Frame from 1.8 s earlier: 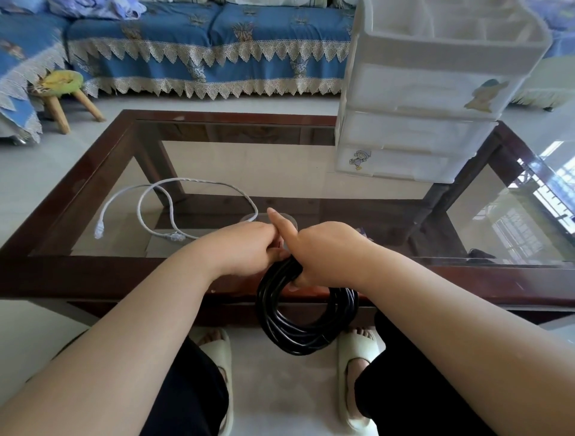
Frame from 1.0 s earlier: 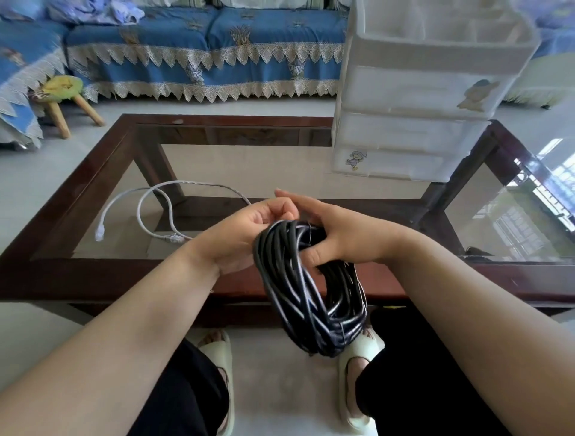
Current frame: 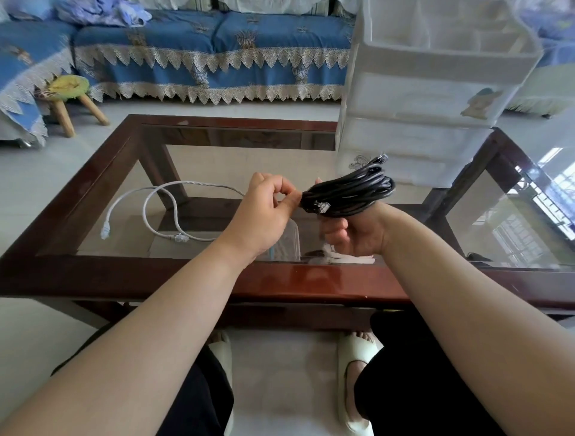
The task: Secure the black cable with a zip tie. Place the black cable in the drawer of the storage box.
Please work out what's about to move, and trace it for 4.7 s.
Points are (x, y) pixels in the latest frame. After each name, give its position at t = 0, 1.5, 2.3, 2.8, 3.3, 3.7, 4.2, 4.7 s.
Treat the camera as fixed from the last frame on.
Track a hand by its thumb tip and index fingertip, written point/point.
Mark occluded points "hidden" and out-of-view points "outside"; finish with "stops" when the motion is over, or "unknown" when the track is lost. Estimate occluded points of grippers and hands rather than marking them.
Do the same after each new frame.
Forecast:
black coiled cable: (350, 191) (329, 246) (320, 212) (327, 193) (335, 240) (326, 219) (354, 197) (353, 177)
black zip tie: (303, 200) (310, 197) (298, 202) (299, 222) hidden hidden hidden hidden
left hand: (300, 191)/(300, 198) (312, 201)/(313, 200) (300, 203)/(292, 212) (301, 217)/(302, 230) (312, 214)/(301, 214) (309, 202)/(314, 199) (345, 181)/(348, 177) (346, 171)/(367, 169)
right hand: (315, 193)/(329, 212) (309, 188)/(297, 236) (309, 166)/(327, 207) (295, 185)/(328, 211) (314, 189)/(309, 235) (301, 198)/(307, 220) (346, 170)/(336, 191) (348, 161)/(357, 171)

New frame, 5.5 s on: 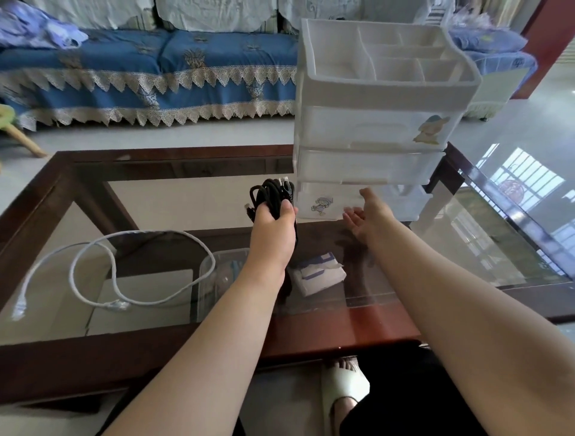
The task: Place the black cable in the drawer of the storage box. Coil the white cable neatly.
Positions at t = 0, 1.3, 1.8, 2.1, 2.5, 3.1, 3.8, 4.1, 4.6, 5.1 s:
black coiled cable: (272, 200) (326, 209) (363, 208) (355, 201) (361, 208) (361, 208) hidden hidden hidden hidden
translucent plastic drawer with gray sticker: (361, 201) (375, 232) (375, 232) (375, 232) (375, 232) (385, 231) (367, 194) stops
left hand: (284, 198)/(289, 197) (331, 231)/(334, 213) (323, 220)/(318, 194) (329, 243)/(326, 220) (329, 240)/(326, 213) (339, 115)/(351, 72) (340, 126)/(355, 73) (328, 186)/(317, 146) (219, 278)/(198, 265) (222, 263)/(217, 268)
right hand: (357, 188)/(353, 204) (364, 210)/(340, 162) (367, 225)/(380, 200) (358, 218)/(369, 191) (364, 215)/(379, 243) (361, 236)/(362, 256) (338, 212)/(344, 196) (319, 220)/(317, 219) (254, 253)/(253, 252) (216, 273)/(223, 264)

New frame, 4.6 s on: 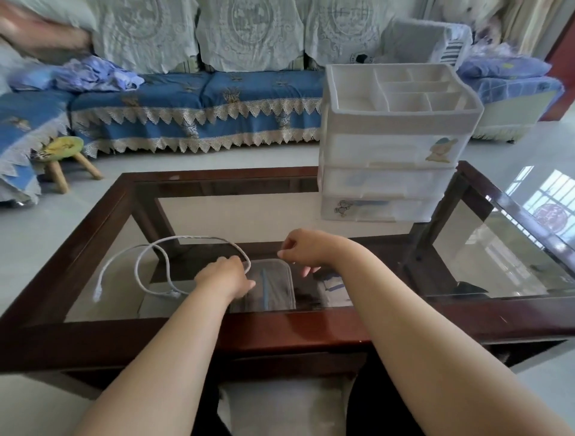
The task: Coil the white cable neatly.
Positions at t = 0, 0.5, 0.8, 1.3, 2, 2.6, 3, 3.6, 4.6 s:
white cable: (169, 265) (168, 267) (241, 241) (233, 259) (252, 239) (218, 293) (225, 298) (254, 298) (247, 258)
left hand: (250, 279)/(233, 268) (256, 261)/(251, 265) (230, 243)/(226, 257) (240, 224)/(243, 251) (194, 208)/(214, 216) (188, 211)/(202, 210) (231, 230)/(239, 236) (257, 239)/(253, 267) (212, 211)/(210, 230)
right hand: (281, 254)/(280, 255) (251, 270)/(256, 263) (282, 211)/(286, 215) (261, 207)/(266, 204) (331, 199)/(330, 207) (249, 286)/(242, 282) (239, 277)/(235, 271) (252, 251)/(277, 261) (281, 238)/(281, 240)

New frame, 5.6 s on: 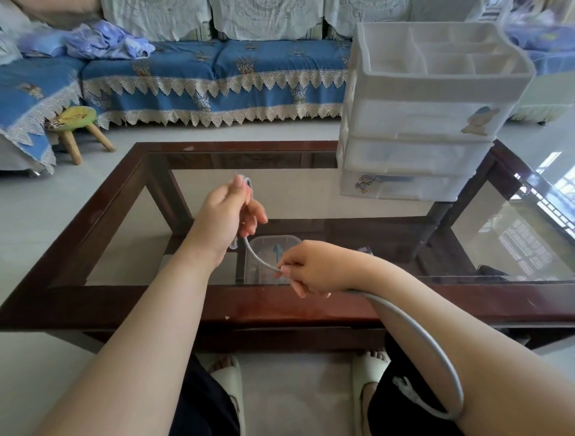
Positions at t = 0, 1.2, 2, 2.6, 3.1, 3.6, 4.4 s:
white cable: (261, 256) (291, 256) (250, 204) (249, 209) (278, 213) (288, 217) (275, 218)
left hand: (239, 176)/(251, 203) (287, 205)/(288, 233) (222, 178)/(225, 189) (225, 181)/(242, 199) (255, 189)/(276, 209) (272, 192)/(285, 219) (254, 174)/(262, 210)
right hand: (283, 263)/(285, 281) (290, 209)/(303, 223) (292, 246)/(285, 244) (262, 236)/(266, 244) (265, 222)/(275, 245) (265, 221)/(286, 241) (291, 188)/(286, 199)

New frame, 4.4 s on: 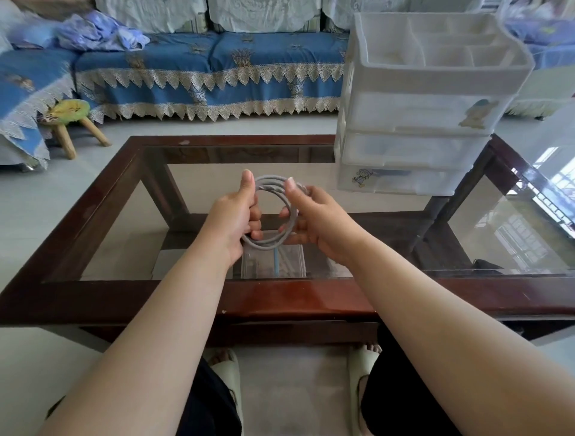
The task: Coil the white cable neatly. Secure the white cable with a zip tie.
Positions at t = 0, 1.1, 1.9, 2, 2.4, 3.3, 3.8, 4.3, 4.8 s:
white cable: (270, 212) (269, 214) (293, 207) (295, 207) (297, 204) (290, 204) (288, 214) (300, 235) (298, 239)
white zip tie: hidden hidden (338, 189) (338, 189) (338, 189) (339, 198) (339, 203) (299, 190) (304, 203)
left hand: (249, 168)/(256, 204) (252, 166)/(262, 203) (271, 178)/(282, 196) (274, 176)/(286, 196) (275, 168)/(288, 193) (269, 168)/(281, 194) (274, 174)/(281, 201) (297, 184)/(302, 212) (303, 188)/(302, 215)
right hand: (285, 181)/(281, 193) (299, 207)/(284, 213) (345, 205)/(350, 188) (353, 200)/(357, 184) (350, 196)/(358, 185) (333, 199)/(337, 195) (349, 200)/(354, 203) (296, 189)/(304, 202) (297, 196)/(299, 199)

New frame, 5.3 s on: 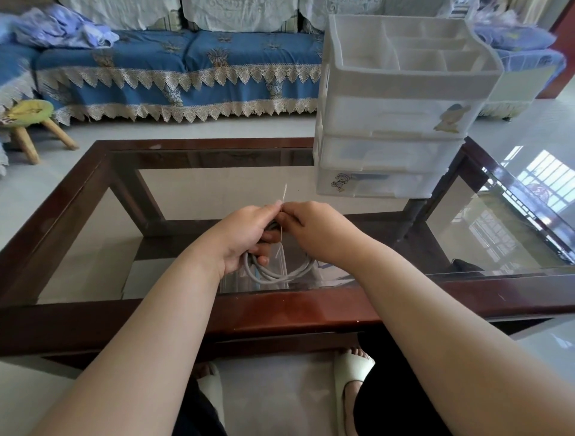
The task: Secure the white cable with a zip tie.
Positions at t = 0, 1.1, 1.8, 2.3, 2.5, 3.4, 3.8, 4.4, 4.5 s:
white cable: (279, 256) (273, 248) (276, 239) (285, 234) (287, 236) (269, 222) (258, 209) (298, 211) (308, 216)
white zip tie: (282, 211) (260, 190) (254, 191) (256, 191) (258, 191) (260, 181) (221, 184) (262, 181) (273, 191)
left hand: (282, 198)/(283, 225) (272, 196)/(277, 205) (267, 195)/(262, 187) (268, 197)/(263, 188) (269, 196)/(266, 189) (268, 181)/(274, 178) (241, 177)/(232, 177) (270, 184)/(263, 179) (282, 196)/(275, 192)
right hand: (277, 212)/(279, 225) (272, 203)/(286, 201) (264, 202)/(285, 200) (265, 207)/(288, 189) (268, 205)/(287, 205) (272, 187)/(273, 198) (236, 219)/(258, 188) (299, 203)/(299, 209) (300, 209)/(306, 215)

